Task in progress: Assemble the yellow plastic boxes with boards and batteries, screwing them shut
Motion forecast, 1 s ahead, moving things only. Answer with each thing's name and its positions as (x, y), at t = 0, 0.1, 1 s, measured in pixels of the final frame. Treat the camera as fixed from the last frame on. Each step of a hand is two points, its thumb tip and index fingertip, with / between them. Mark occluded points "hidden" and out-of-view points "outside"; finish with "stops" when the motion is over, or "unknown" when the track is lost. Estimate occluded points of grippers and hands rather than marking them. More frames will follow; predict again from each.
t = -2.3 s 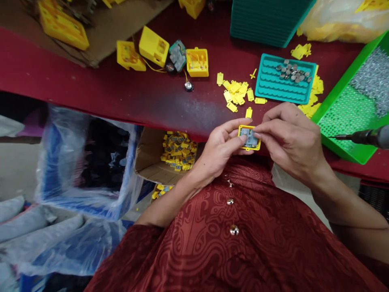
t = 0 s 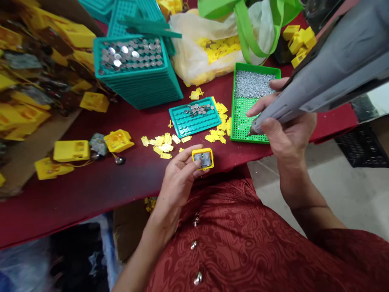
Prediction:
yellow plastic box with circuit board: (203, 159) (204, 157) (210, 153)
grey electric screwdriver: (325, 73) (329, 77) (323, 82)
left hand: (208, 156)/(201, 146) (210, 156)/(203, 146) (217, 150)/(209, 142)
right hand: (258, 118)/(257, 83) (291, 101)/(287, 62) (293, 96)/(290, 87)

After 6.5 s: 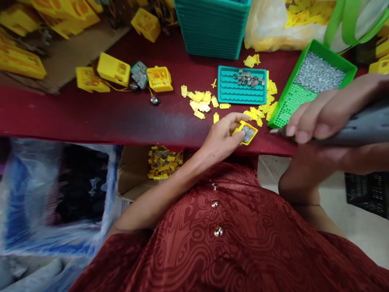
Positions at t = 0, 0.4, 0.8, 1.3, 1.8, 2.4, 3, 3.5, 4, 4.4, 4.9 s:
yellow plastic box with circuit board: (246, 133) (223, 123) (214, 122) (208, 118) (209, 116) (209, 118) (209, 115) (203, 115) (204, 114) (210, 118) (200, 116)
left hand: (247, 134)/(251, 122) (225, 117)/(230, 108) (211, 112)/(218, 116) (213, 112)/(216, 115) (213, 111)/(216, 114) (211, 111)/(213, 111) (210, 115)/(209, 104) (209, 119)/(205, 102) (215, 118)/(211, 105) (214, 116)/(212, 108) (202, 110)/(201, 106)

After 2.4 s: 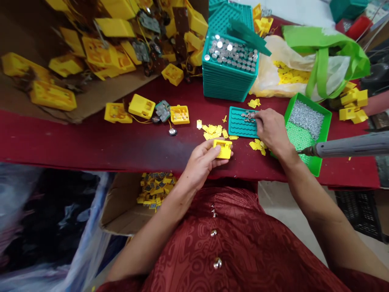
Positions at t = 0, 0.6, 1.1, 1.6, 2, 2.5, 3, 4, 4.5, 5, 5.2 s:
yellow plastic box with circuit board: (222, 149) (220, 146) (216, 145) (217, 145) (223, 150) (214, 147) (219, 147) (224, 152) (224, 153) (227, 153) (228, 157)
left hand: (226, 145)/(225, 143) (222, 146)/(220, 136) (221, 149)/(216, 134) (226, 149)/(222, 137) (228, 149)/(224, 140) (218, 143)/(214, 139) (218, 146)/(217, 138) (225, 158)/(226, 144) (228, 149)/(227, 143) (232, 151)/(230, 144) (234, 154)/(229, 146)
right hand: (256, 120)/(250, 120) (245, 129)/(243, 131) (221, 144)/(218, 148) (225, 145)/(219, 144) (238, 134)/(241, 133) (248, 122)/(247, 123) (236, 134)/(235, 136) (222, 154)/(233, 148) (240, 146)/(243, 146) (238, 151)/(233, 153) (238, 153)/(235, 156)

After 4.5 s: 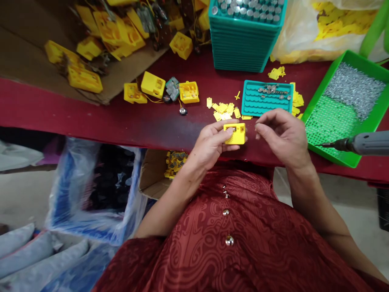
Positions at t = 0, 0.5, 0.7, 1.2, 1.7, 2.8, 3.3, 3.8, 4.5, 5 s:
yellow plastic box with circuit board: (235, 134) (238, 134) (238, 138) (240, 137) (241, 135) (244, 139) (236, 136) (199, 130) (224, 121) (222, 135)
left hand: (238, 129)/(238, 123) (243, 131)/(242, 124) (244, 134)/(241, 126) (245, 131)/(244, 124) (247, 133)/(247, 126) (253, 141)/(247, 127) (246, 140)/(237, 126) (208, 133)/(198, 118) (230, 122)/(224, 108) (225, 134)/(221, 124)
right hand: (252, 125)/(256, 126) (251, 131)/(244, 133) (250, 134)/(246, 137) (253, 133)/(248, 136) (256, 133)/(254, 136) (255, 135)/(253, 138) (248, 130)/(246, 135) (211, 113)/(210, 115) (248, 130)/(241, 130) (241, 128)/(237, 131)

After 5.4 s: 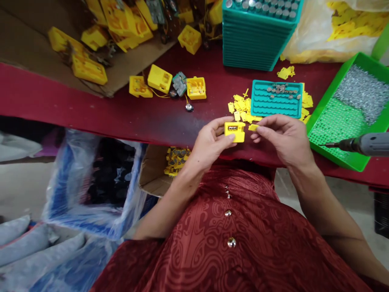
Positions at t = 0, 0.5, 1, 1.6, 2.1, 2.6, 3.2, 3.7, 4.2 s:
yellow plastic box with circuit board: (235, 132) (238, 131) (237, 134) (241, 141) (246, 135) (264, 139) (278, 140) stops
grey electric screwdriver: (368, 144) (368, 144) (368, 144) (368, 144) (368, 144) outside outside outside outside
small yellow battery cover: (253, 127) (240, 129) (239, 130) (240, 138) (244, 132) (264, 136) (278, 137) stops
left hand: (241, 135)/(233, 119) (241, 137)/(238, 118) (240, 131)/(239, 123) (247, 147)/(240, 133) (256, 144)/(245, 125) (278, 145)/(261, 129) (294, 150)/(274, 131) (296, 146)/(273, 130) (295, 146)/(273, 130)
right hand: (252, 128)/(253, 126) (242, 130)/(246, 131) (241, 132)/(244, 133) (241, 139)/(240, 134) (291, 142)/(297, 147) outside outside outside outside

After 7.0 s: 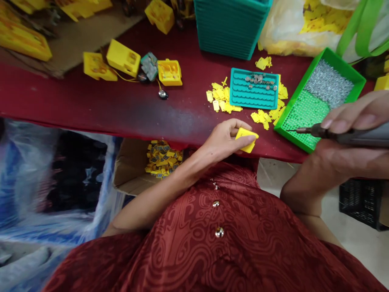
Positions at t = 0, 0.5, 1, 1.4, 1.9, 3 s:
open yellow box with wired board: (170, 72) (170, 72) (170, 72) (177, 77) (152, 142) (123, 146)
yellow box with wired speaker: (123, 58) (123, 58) (123, 58) (123, 58) (123, 58) (134, 64)
left hand: (254, 138)/(248, 132) (178, 163)/(177, 157) (164, 160)/(162, 162) (156, 128)/(167, 126) (145, 125)/(160, 126) (112, 127)/(132, 131)

